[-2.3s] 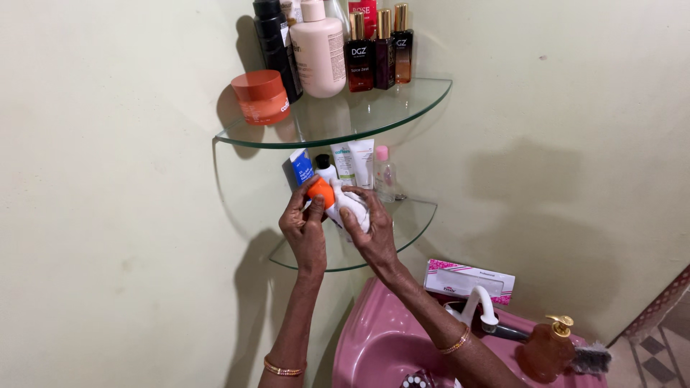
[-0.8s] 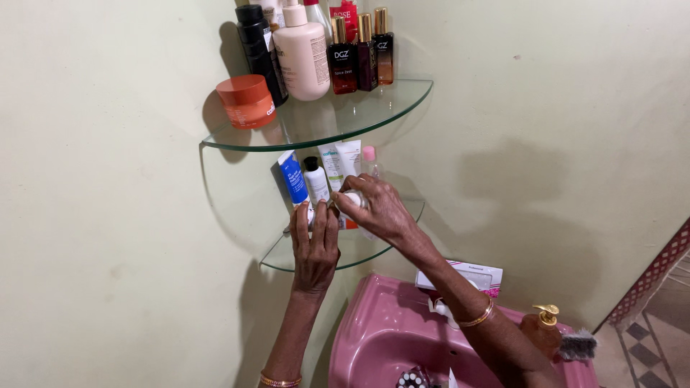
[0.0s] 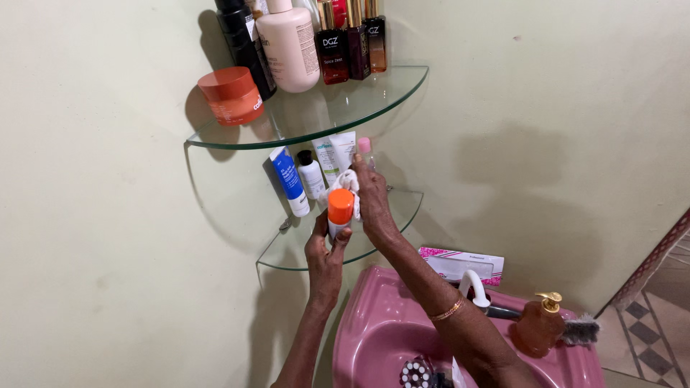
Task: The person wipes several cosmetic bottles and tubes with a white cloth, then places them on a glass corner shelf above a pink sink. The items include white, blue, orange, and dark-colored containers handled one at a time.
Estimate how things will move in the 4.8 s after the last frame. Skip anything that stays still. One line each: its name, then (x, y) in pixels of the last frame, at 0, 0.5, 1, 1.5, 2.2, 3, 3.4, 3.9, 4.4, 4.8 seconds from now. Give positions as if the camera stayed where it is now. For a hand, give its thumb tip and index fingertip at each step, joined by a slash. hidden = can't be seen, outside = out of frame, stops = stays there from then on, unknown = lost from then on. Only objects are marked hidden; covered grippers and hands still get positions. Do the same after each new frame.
white cloth: (345, 183) (329, 214) (321, 228) (332, 209) (351, 195) (354, 196) (348, 189) (358, 183) (330, 200) (326, 216)
small white bottle with orange cap: (340, 217) (311, 210) (313, 208) (309, 197) (331, 200) (334, 202) (335, 203) (346, 201) (309, 196) (310, 197)
left hand: (349, 228)/(335, 207) (297, 216)/(318, 197) (276, 209)/(307, 191) (283, 191)/(311, 180) (320, 186)/(326, 179) (333, 204)/(316, 181) (338, 211)/(317, 188) (343, 212)/(318, 173) (309, 193)/(290, 183) (300, 188)/(293, 182)
right hand: (363, 155)/(347, 182) (325, 218)/(327, 193) (329, 246)/(315, 243) (322, 222)/(330, 197) (341, 202)/(341, 179) (366, 179)/(356, 189) (361, 174)/(348, 185) (379, 175)/(361, 175) (321, 212)/(327, 195) (326, 234)/(319, 233)

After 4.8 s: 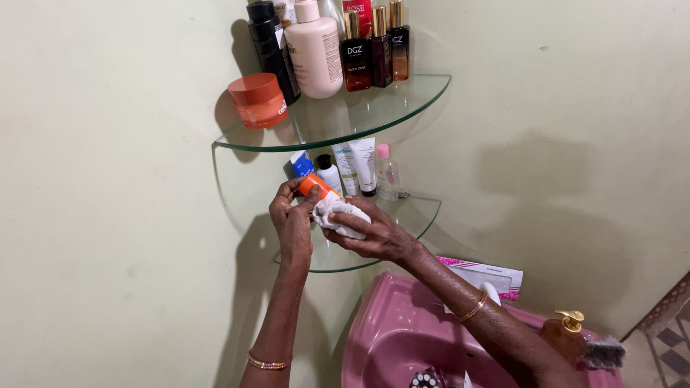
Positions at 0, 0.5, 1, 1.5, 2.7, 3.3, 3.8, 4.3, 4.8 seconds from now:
white cloth: (340, 217) (376, 215) (352, 213) (347, 205) outside outside (519, 387) (408, 235) (402, 262)
small white bottle with orange cap: (325, 197) (337, 193) (339, 190) (333, 185) hidden hidden (335, 182) stops
white tube with black cap: (467, 380) (467, 380) (467, 380) (467, 380) (467, 380) outside (475, 356) (391, 227) (374, 231)
left hand: (315, 189)/(308, 183) (344, 186)/(328, 166) (329, 212)/(327, 201) (350, 228)/(338, 211) outside outside (465, 346)/(456, 352) (389, 229)/(390, 233) (360, 189)/(364, 188)
right hand: (339, 234)/(332, 233) (362, 214)/(368, 195) (336, 203)/(348, 184) (333, 201)/(343, 185) (543, 383)/(533, 373) outside (524, 378)/(527, 357) (401, 248)/(420, 221) (410, 233)/(379, 227)

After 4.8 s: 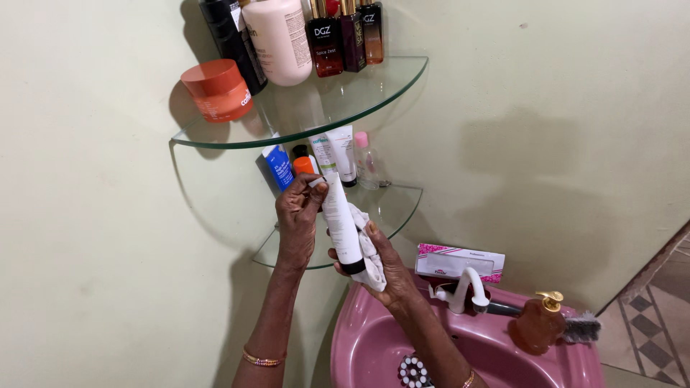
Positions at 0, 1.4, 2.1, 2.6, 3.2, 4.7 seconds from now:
white cloth: (369, 253) (335, 208) (356, 216) (355, 213) (322, 189) (356, 207)
white tube with black cap: (341, 224) (314, 202) (322, 209) (320, 194) hidden (319, 202)
left hand: (323, 184)/(328, 183) (298, 200)/(320, 190) (288, 182)/(311, 176) (326, 171)/(317, 168) (299, 199)/(328, 180) (288, 193)/(312, 170)
right hand: (375, 225)/(347, 220) (346, 208)/(341, 197) (380, 202)/(358, 204) (344, 216)/(350, 205) (320, 206)/(326, 177) (358, 200)/(353, 196)

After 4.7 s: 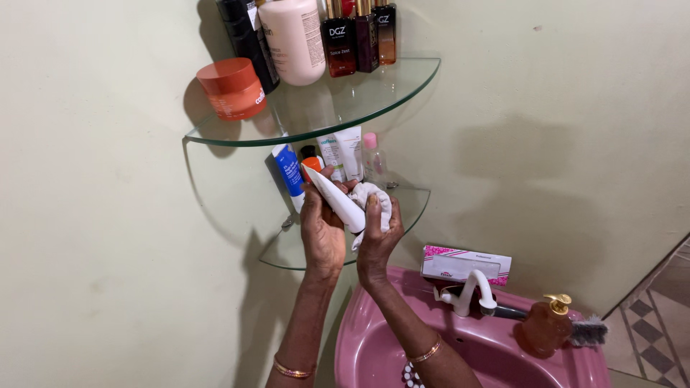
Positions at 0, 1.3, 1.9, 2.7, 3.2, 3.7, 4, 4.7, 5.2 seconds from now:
white cloth: (372, 206) (337, 223) (374, 218) (356, 218) (323, 208) (332, 204) (337, 224) (342, 236) (314, 230)
white tube with black cap: (335, 200) (316, 205) (338, 213) (340, 210) (328, 223) (321, 214) (325, 218) (277, 203) (286, 189)
left hand: (305, 191)/(328, 168) (285, 190)/(314, 178) (320, 202)/(335, 187) (337, 188)/(334, 188) (278, 204)/(306, 184) (293, 228)/(306, 179) (289, 201)/(313, 181) (262, 188)/(267, 190) (288, 190)/(277, 191)
right hand: (374, 199)/(369, 195) (334, 239)/(334, 226) (389, 199)/(373, 200) (351, 205)/(354, 189) (331, 244)/(323, 204) (331, 223)/(330, 192) (339, 241)/(321, 225) (329, 225)/(328, 210) (298, 220)/(308, 209)

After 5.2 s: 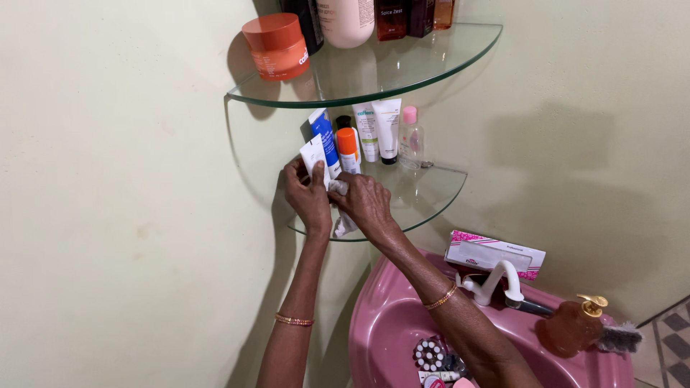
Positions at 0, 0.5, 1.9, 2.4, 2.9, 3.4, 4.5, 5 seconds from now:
white cloth: (342, 207) (356, 202) outside (511, 346) (410, 225) (408, 177) (368, 183) (420, 176)
small clear jar of colorful bands: hidden hidden outside (521, 375) (394, 234) (368, 174) hidden (367, 179)
left hand: (320, 163)/(309, 165) (320, 183)/(306, 186) outside/(507, 383) (493, 357)/(475, 316) (393, 248)/(381, 204) (370, 190)/(353, 164) (313, 184)/(349, 165) (392, 191)/(343, 151)
right hand: (327, 195)/(338, 185) (339, 196)/(354, 178) outside (493, 360)/(509, 326) (413, 206)/(410, 192) (417, 176)/(412, 167) (362, 211)/(355, 191) (428, 183)/(413, 176)

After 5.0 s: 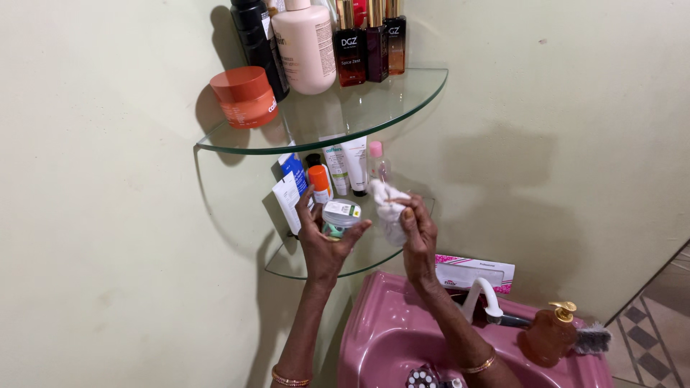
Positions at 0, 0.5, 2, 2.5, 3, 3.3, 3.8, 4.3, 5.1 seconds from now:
white cloth: (389, 209) (353, 213) (360, 239) (374, 222) (374, 226) (382, 229) (391, 220) outside outside
small clear jar of colorful bands: (341, 219) (355, 240) (346, 217) (336, 212) (348, 200) (351, 197) (356, 189) stops
left hand: (365, 225)/(316, 190) (387, 256)/(320, 211) (338, 201)/(350, 211) (340, 206)/(321, 192) (361, 205)/(343, 187) (359, 212)/(339, 195) (364, 253)/(359, 240) outside outside
right hand: (397, 215)/(383, 209) (352, 205)/(348, 206) (357, 255)/(349, 257) (377, 213)/(375, 204) (357, 221)/(368, 209) (357, 209)/(371, 198) (370, 210)/(386, 198) (484, 358)/(481, 349) outside

